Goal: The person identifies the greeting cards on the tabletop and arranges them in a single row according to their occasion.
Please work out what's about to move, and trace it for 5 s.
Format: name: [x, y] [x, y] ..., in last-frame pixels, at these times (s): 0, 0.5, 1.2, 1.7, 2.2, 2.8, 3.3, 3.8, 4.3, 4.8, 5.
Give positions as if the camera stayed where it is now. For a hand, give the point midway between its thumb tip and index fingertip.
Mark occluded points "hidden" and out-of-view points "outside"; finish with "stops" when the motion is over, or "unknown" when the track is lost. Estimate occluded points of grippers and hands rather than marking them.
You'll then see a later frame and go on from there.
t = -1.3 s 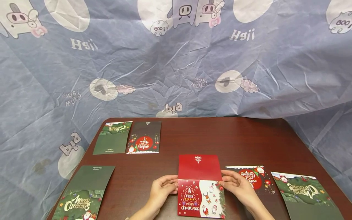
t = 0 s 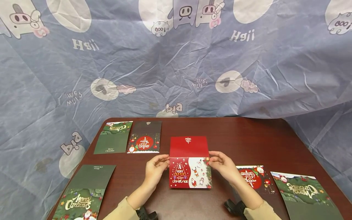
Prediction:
red and white Christmas card: [190, 159] [187, 152] [184, 146] [182, 142] [180, 139] [180, 136] [178, 135] stops
left hand: [172, 160] [171, 152] [169, 145] [168, 142] [167, 139] [166, 137] [165, 136] [164, 135] [161, 137] [157, 139] [155, 139]
right hand: [212, 158] [209, 151] [205, 145] [203, 142] [200, 139] [198, 136] [197, 137] [196, 136] stops

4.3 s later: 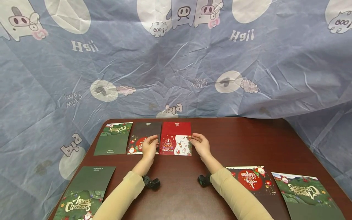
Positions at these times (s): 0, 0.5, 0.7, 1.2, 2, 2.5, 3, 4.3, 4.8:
left hand: [161, 138] [157, 140] [154, 140] [151, 145] [140, 151] [126, 158] [111, 163] [76, 178] [73, 184]
right hand: [195, 137] [194, 137] [193, 138] [190, 143] [176, 151] [168, 157] [161, 164] [148, 180] [140, 189]

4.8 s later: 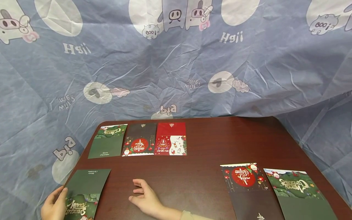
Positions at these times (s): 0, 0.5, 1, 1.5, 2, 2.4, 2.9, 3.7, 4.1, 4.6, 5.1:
green Christmas card: [83, 194] [87, 193] [94, 191] [102, 192] [111, 192] [113, 189] [120, 183] [133, 173] [139, 169] [146, 166] [151, 164]
left hand: [67, 187] [69, 188] [75, 190] [86, 187] [94, 186] [96, 185] [103, 182] [116, 174] [122, 171] [129, 168] [135, 166]
right hand: [135, 190] [131, 195] [130, 196] [131, 196] [132, 194] [135, 189] [142, 180] [154, 169] [161, 165] [168, 161] [173, 159]

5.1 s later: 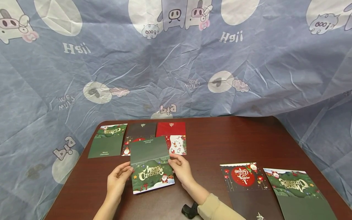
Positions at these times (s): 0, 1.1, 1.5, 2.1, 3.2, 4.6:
green Christmas card: [151, 163] [163, 157] [167, 156] [173, 155] [186, 150] [200, 142]
left hand: [135, 165] [148, 159] [152, 159] [158, 158] [172, 153] [187, 148]
right hand: [173, 158] [185, 153] [189, 152] [194, 151] [207, 147] [221, 140]

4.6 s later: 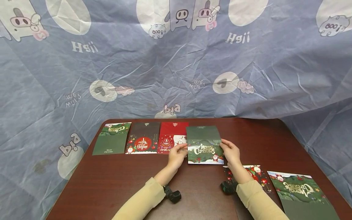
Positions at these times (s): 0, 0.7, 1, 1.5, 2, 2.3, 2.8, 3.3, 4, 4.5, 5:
green Christmas card: [204, 143] [206, 141] [206, 139] stops
left hand: [191, 148] [193, 145] [194, 143] [196, 143] [197, 144] [200, 147] [207, 154] [214, 163] [220, 170] [222, 174] [224, 176]
right hand: [225, 142] [228, 140] [227, 138] [227, 138] [229, 137] [230, 138] [232, 140] [235, 146] [246, 152] [256, 159] [263, 165]

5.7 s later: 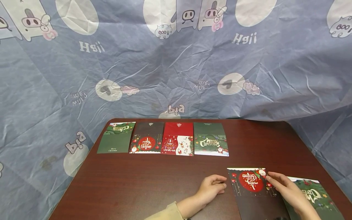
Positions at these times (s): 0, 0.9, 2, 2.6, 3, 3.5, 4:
dark Christmas card with red circle: [256, 196] [256, 195] [250, 193] [248, 193] [248, 192] [245, 190] [243, 190]
left hand: [231, 184] [236, 189] [237, 190] [235, 189] stops
right hand: [272, 174] [275, 180] [275, 181] [276, 181] [277, 181] [274, 182] [272, 182]

